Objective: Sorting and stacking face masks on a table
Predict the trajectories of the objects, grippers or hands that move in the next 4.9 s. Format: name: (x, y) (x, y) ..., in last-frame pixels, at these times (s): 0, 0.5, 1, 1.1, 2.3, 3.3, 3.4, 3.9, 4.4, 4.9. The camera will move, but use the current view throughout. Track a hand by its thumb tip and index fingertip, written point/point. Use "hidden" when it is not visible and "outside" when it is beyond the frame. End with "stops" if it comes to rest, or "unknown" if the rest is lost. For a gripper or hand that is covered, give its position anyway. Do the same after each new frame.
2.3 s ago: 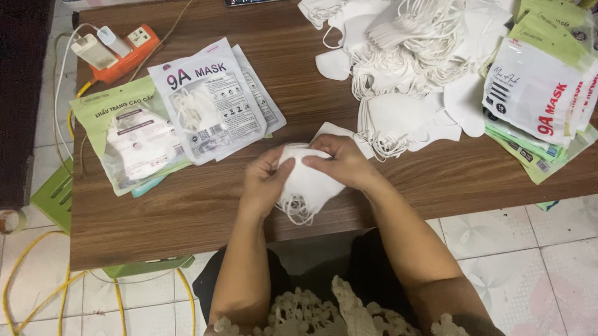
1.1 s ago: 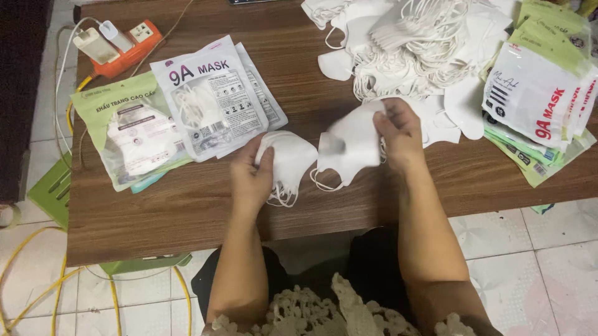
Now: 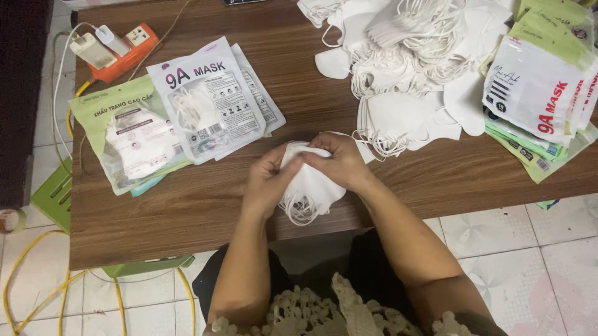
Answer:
stack of folded white masks: (306, 182) (277, 162) (284, 166) (284, 166) (305, 181) (311, 175) (311, 173) (305, 163) (313, 167) (312, 166)
white face mask: (357, 149) (357, 149) (332, 159) (331, 158) (320, 183) hidden hidden hidden hidden hidden
small batch of white masks: (395, 120) (395, 120) (395, 120) (395, 120) (395, 120) (395, 120) (395, 120) (391, 122) (374, 138) (375, 135)
left hand: (301, 163)/(296, 146) (250, 148)/(243, 135) (263, 150)/(255, 136) (263, 150)/(256, 136) (293, 161)/(294, 147) (305, 171)/(311, 156) (303, 169)/(310, 155) (290, 163)/(293, 143) (299, 167)/(302, 146) (304, 163)/(302, 149)
right hand: (303, 159)/(309, 155) (338, 145)/(338, 139) (331, 150)/(334, 139) (332, 149)/(336, 140) (308, 170)/(314, 163) (318, 171)/(319, 150) (319, 171)/(320, 149) (371, 134)/(376, 119) (367, 137)/(379, 107) (374, 122)/(376, 116)

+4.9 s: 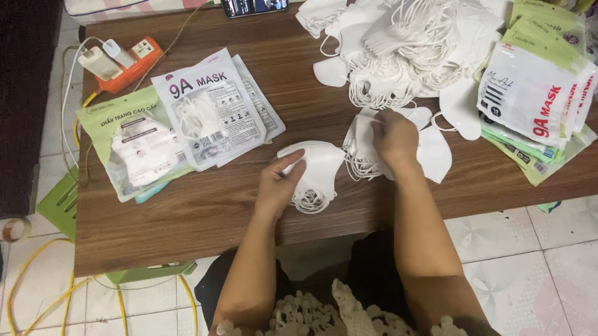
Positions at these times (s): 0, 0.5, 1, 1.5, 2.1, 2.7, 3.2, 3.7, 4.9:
white face mask: (373, 140) (334, 179) (328, 173) (328, 174) (327, 173) (325, 172) (326, 172) (326, 172) hidden
white face mask: hidden hidden hidden hidden hidden hidden hidden (375, 141) (339, 180)
right hand: (374, 127)/(377, 122) (330, 160)/(330, 151) (367, 132)/(374, 115) (368, 144)/(379, 124) (373, 140)/(380, 128) (384, 133)/(383, 123) (384, 136)/(385, 127) (383, 139)/(385, 134) (334, 160)/(334, 152)

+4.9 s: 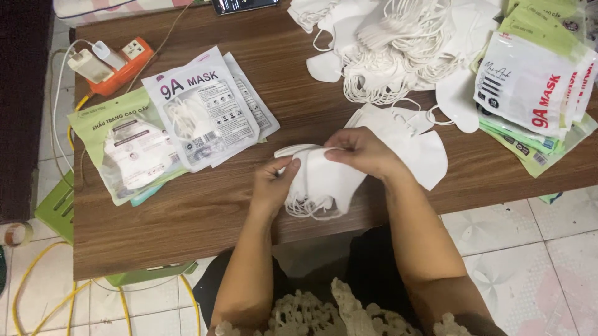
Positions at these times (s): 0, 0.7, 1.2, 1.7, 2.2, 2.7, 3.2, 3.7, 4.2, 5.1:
white face mask: (335, 177) (322, 183) (320, 173) (320, 172) (320, 173) (320, 172) (320, 173) hidden hidden hidden
white face mask: hidden hidden hidden hidden hidden hidden (368, 136) (364, 139) (368, 165) (327, 180)
right hand: (329, 158)/(329, 150) (318, 162)/(318, 155) (369, 139)/(379, 117) (373, 138)/(379, 118) (373, 139)/(380, 121) (375, 138)/(381, 122) (372, 138)/(375, 128) (367, 129)/(372, 108) (389, 147)/(387, 138) (323, 156)/(323, 155)

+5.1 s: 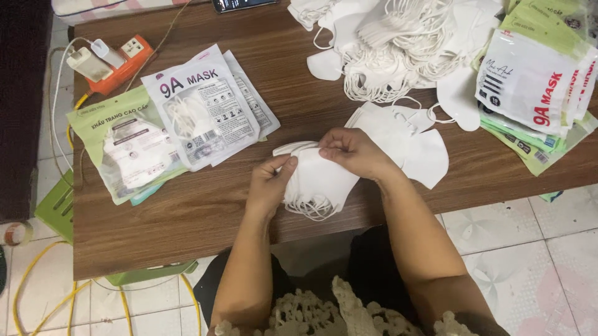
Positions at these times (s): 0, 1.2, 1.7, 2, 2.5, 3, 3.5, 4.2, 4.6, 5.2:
stack of folded white masks: (313, 178) (310, 170) (309, 171) (301, 170) (314, 179) (315, 179) (313, 173) (312, 172) (304, 169) (314, 177)
white face mask: hidden hidden (364, 136) (358, 152) (330, 181) (326, 180) hidden hidden hidden hidden
white face mask: hidden hidden hidden hidden hidden hidden hidden (365, 135) (365, 129) (331, 174)
left hand: (292, 159)/(296, 158) (291, 159)/(294, 156) (291, 159)/(293, 155) (289, 158)/(291, 156) (297, 164)/(300, 161) (304, 168)/(305, 163) (298, 165)/(298, 161) (297, 163)/(297, 160) (291, 159)/(293, 156) (299, 166)/(299, 162)
right hand: (323, 154)/(323, 153) (368, 140)/(376, 115) (371, 128)/(375, 117) (363, 140)/(364, 134) (323, 164)/(326, 161) (318, 163)/(323, 160) (353, 131)/(356, 123) (372, 135)/(377, 114) (379, 110)/(380, 106) (326, 156)/(326, 150)

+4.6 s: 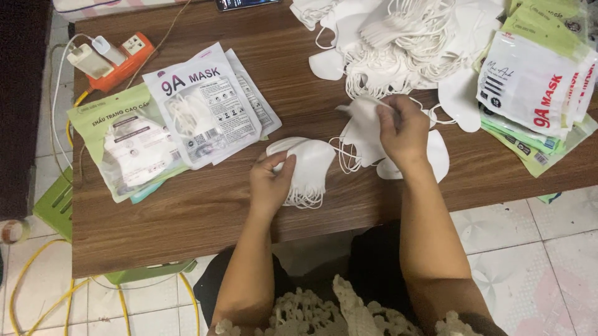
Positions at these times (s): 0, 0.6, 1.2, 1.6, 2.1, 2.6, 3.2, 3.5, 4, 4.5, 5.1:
stack of folded white masks: (305, 169) (315, 177) (317, 178) (313, 171) (312, 171) (309, 174) (316, 179) (315, 179) (314, 173) (315, 174) (309, 175)
white face mask: (366, 130) (331, 174) (328, 177) hidden hidden hidden hidden hidden hidden hidden hidden
white face mask: hidden hidden hidden hidden (364, 133) (336, 170) (322, 178) (320, 177) hidden hidden hidden
white face mask: hidden hidden hidden hidden hidden (372, 126) (372, 126) (372, 126) (372, 126) (364, 134) (342, 170)
left hand: (292, 159)/(294, 156) (300, 165)/(300, 162) (309, 172)/(307, 165) (297, 163)/(298, 159) (298, 165)/(298, 160) (298, 163)/(299, 159) (298, 165)/(298, 160) (304, 165)/(303, 159) (297, 162)/(297, 159) stops
right hand: (380, 111)/(381, 107) (327, 156)/(327, 150) (320, 160)/(322, 155) (377, 131)/(384, 114) (376, 120)/(378, 113) (338, 152)/(337, 145) (317, 165)/(326, 158) (316, 166)/(325, 157) (362, 128)/(366, 120) (371, 125)/(374, 116) (330, 151)/(331, 150)

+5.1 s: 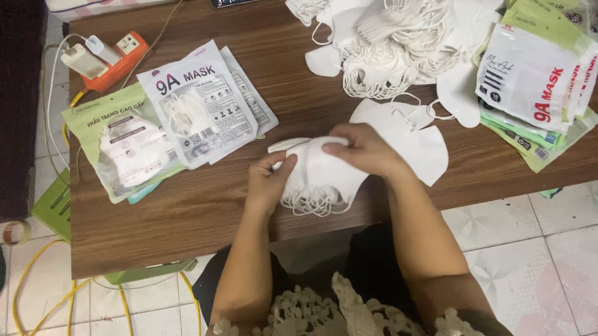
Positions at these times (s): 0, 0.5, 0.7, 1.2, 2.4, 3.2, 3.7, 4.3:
stack of folded white masks: (307, 174) (313, 176) (313, 176) (310, 169) (312, 166) (313, 168) (308, 171) (301, 161)
white face mask: (336, 168) (323, 175) (322, 174) hidden hidden hidden hidden hidden
flat white face masks: (383, 121) (383, 121) (383, 121) (377, 127) hidden (480, 32) stops
thick bundle of white masks: (405, 20) (405, 20) (405, 20) (405, 20) (405, 20) outside outside (380, 127)
left hand: (296, 161)/(296, 158) (294, 159)/(295, 157) (305, 166)/(301, 159) (293, 161)/(291, 156) (288, 157)/(285, 153) (291, 159)/(290, 154) (286, 162)/(285, 157) (276, 151)/(274, 146)
right hand: (327, 149)/(329, 148) (314, 159)/(319, 156) (312, 160)/(317, 155) (382, 122)/(385, 116) (488, 6)/outside (380, 39)/(368, 2) outside (412, 114)/(420, 100)

